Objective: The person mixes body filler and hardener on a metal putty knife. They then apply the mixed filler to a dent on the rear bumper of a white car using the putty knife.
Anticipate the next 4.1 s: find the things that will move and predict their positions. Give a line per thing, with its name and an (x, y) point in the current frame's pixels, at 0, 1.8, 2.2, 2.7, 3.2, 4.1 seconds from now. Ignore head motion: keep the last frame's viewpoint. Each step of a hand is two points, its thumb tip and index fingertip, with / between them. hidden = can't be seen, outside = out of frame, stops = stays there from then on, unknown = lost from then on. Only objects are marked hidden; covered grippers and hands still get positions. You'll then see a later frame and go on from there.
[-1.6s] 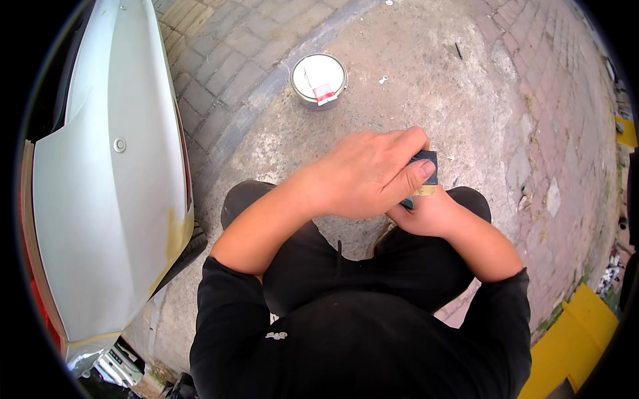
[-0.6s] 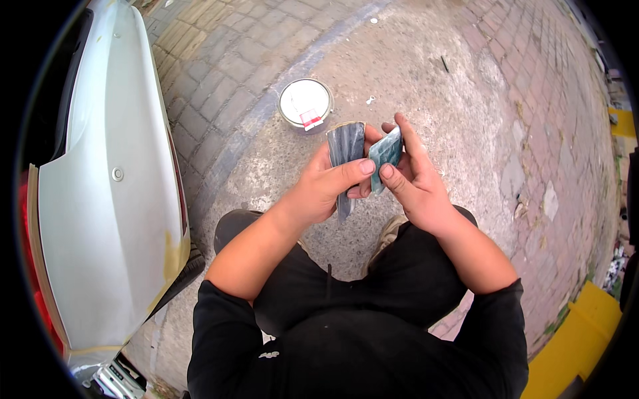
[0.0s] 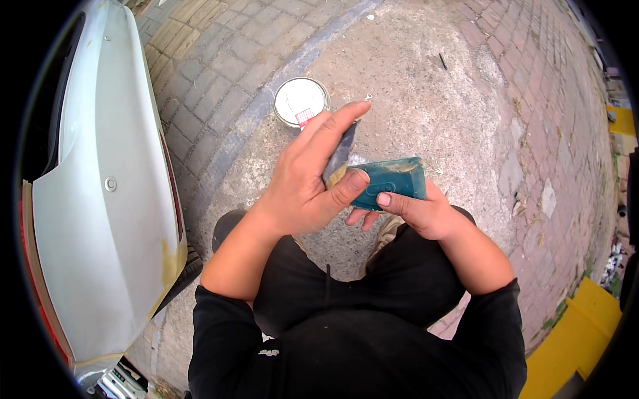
teal plastic spreader: (387, 184) hidden (378, 201) hidden hidden hidden
left hand: (370, 182)/(361, 104) (397, 234)/(422, 197) (370, 196)/(393, 151) (386, 218)/(411, 183) (383, 205)/(405, 164) (399, 219)/(419, 177)
right hand: (378, 200)/(353, 186) (363, 235)/(354, 228) (363, 215)/(357, 199) (354, 220)/(349, 213) (357, 213)/(350, 199) (364, 217)/(355, 200)

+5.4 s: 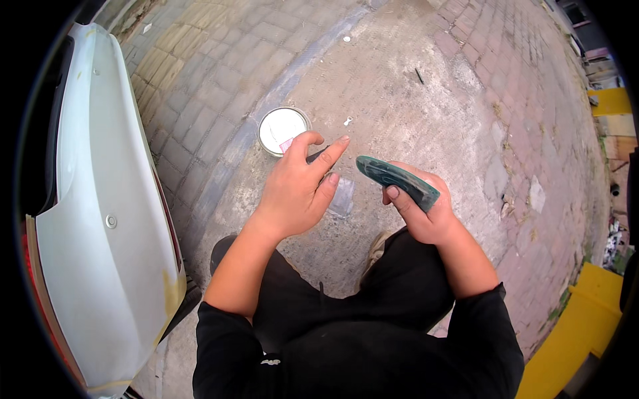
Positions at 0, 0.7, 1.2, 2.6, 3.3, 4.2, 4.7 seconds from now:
teal plastic spreader: (398, 182) (404, 152) (425, 149) (401, 205) stops
dark sandpaper block: (316, 156) (300, 146) (302, 168) (292, 187) stops
large metal putty blade: (341, 197) (341, 197) (341, 197) (364, 178) (431, 204) (350, 240) (359, 246)
small metal putty blade: hidden (326, 201) (326, 201) (378, 192) (418, 236) hidden hidden
body filler can: (286, 135) (286, 135) (286, 135) (286, 135) (283, 131) (299, 142) (323, 174)
round white can lid: (284, 131) (284, 131) (284, 131) (284, 131) (280, 128) (301, 140) (328, 169)
white and red hardener tube: (286, 141) (286, 141) (286, 141) (286, 141) (290, 145) (310, 134) (341, 167)
left hand: (332, 180)/(347, 140) (314, 152)/(305, 140) (317, 192)/(302, 171) (359, 185)/(358, 180) (300, 129)/(249, 117) (322, 161)/(298, 121) (343, 195)/(333, 147)
right hand: (385, 192)/(378, 176) (402, 157)/(390, 150) (423, 151)/(422, 149) (393, 185)/(395, 182) (422, 221)/(418, 208) (358, 251)/(359, 246) (367, 253)/(364, 249)

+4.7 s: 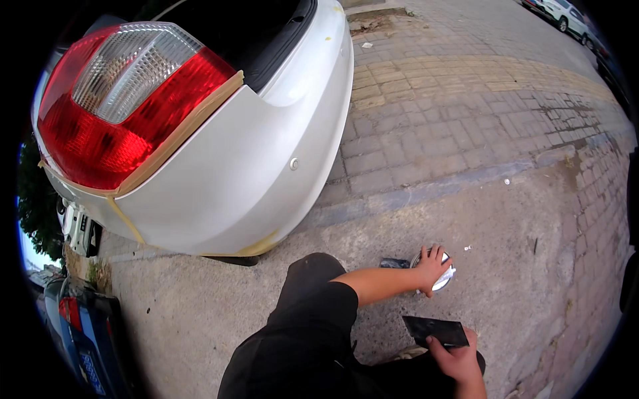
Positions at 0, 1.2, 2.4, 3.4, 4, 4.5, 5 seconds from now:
large metal putty blade: (435, 331) (454, 321) (472, 294) (471, 292) (440, 206) (419, 198) (419, 197)
small metal putty blade: hidden (435, 336) (451, 323) (464, 326) (431, 278) (418, 272) (420, 276)
round white can lid: (435, 270) (408, 233) (393, 252) stops
white and red hardener tube: (444, 276) (409, 229) (403, 232) stops
left hand: (428, 296)/(450, 258) (424, 239)/(397, 218) (467, 293)/(470, 287) (467, 280)/(477, 284) (436, 197)/(439, 194) (416, 190)/(419, 190) (411, 188)/(414, 190)
right hand: (429, 341)/(431, 337) (442, 333)/(445, 327) (455, 312)/(456, 307) (446, 325)/(462, 290) (440, 289)/(434, 279) (421, 280)/(421, 279) (419, 281)/(420, 283)

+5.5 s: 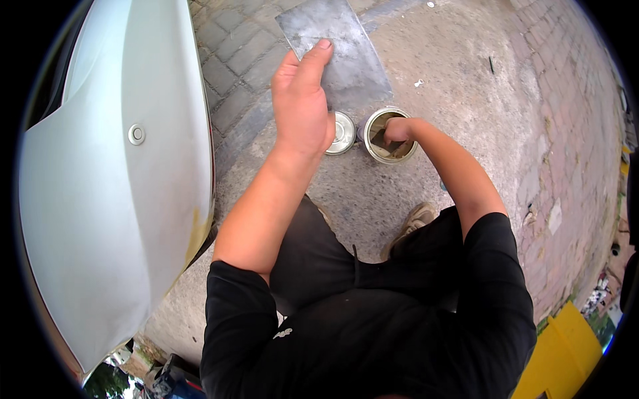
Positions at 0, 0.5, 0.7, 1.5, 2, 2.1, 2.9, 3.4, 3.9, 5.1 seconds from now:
large metal putty blade: (335, 52) (354, 44) (350, 40) (461, 121) (470, 127) (469, 129) (442, 77) (485, 128) (496, 146) (489, 141)
small metal putty blade: (382, 139) (409, 132) (446, 122) (509, 181) (512, 183) (510, 188) (533, 101) (503, 89) (531, 168) hidden
left hand: (325, 44)/(329, 44) (342, 36)/(345, 40) (338, 34)/(337, 30) (439, 121)/(461, 82) (452, 130)/(471, 87) (452, 131)/(471, 88) (410, 78)/(424, 60) (474, 154)/(479, 127) (462, 129)/(482, 107) (457, 125)/(480, 109)
right hand: (389, 145)/(388, 141) (417, 140)/(407, 131) (461, 139)/(444, 118) (507, 205)/(514, 193) (506, 198)/(513, 178) (503, 191)/(514, 170) (539, 127)/(535, 98) (489, 139)/(480, 112) (495, 154)/(506, 122) (431, 154)/(429, 124)

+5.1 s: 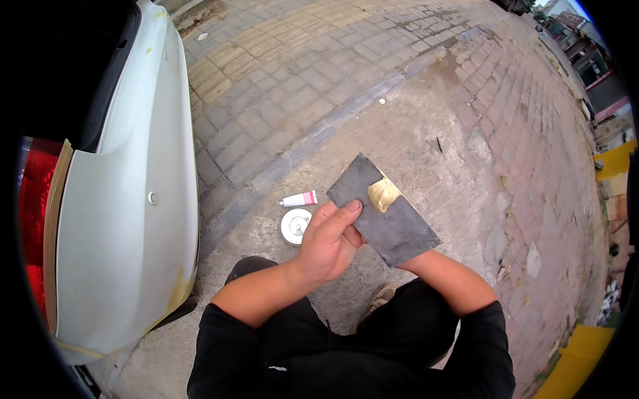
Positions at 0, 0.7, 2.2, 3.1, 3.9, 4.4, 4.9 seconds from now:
large metal putty blade: (383, 209) (384, 209) (402, 245) (326, 172) (248, 202) (226, 262) (263, 227)
small metal putty blade: hidden hidden (435, 250) hidden (359, 190) (359, 190) (384, 189)
left hand: (354, 203)/(376, 188) (354, 206)/(373, 189) (372, 230)/(393, 219) (293, 173)/(307, 156) (207, 206)/(217, 184) (194, 269)/(194, 243) (231, 230)/(236, 206)
right hand: (362, 232)/(357, 209) (364, 228)/(361, 208) (405, 218)/(376, 212) (389, 197)/(387, 192) (366, 198)/(369, 184) (365, 199)/(369, 186) (391, 191)/(389, 195)

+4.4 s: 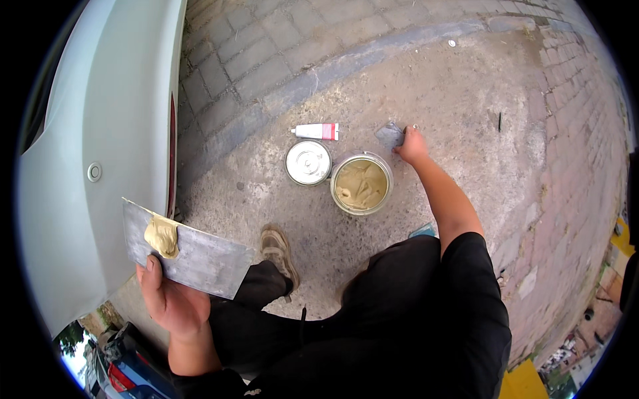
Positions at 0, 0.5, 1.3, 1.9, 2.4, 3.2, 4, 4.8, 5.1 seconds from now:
large metal putty blade: (186, 249) (230, 218) (352, 170) (430, 297) (394, 256) (355, 244) (370, 247) (339, 203) (315, 181)
small metal putty blade: (390, 135) (423, 155) (460, 230) (498, 228) (445, 324) (452, 328) (498, 274) (376, 206) (353, 179)
left hand: (146, 265)/(146, 225) (179, 230)/(190, 187) (293, 154)/(335, 132) (400, 284)/(436, 260) (356, 246)/(389, 213) (309, 237)/(362, 222) (304, 226)/(342, 217) (246, 169)/(311, 119) (236, 140)/(271, 140)
right hand: (394, 148)/(403, 134) (431, 162)/(426, 165) (455, 258)/(494, 198) (458, 260)/(492, 231) (445, 324)/(438, 315) (451, 331)/(450, 327) (496, 289)/(507, 273) (381, 214)/(367, 190) (362, 189)/(358, 181)

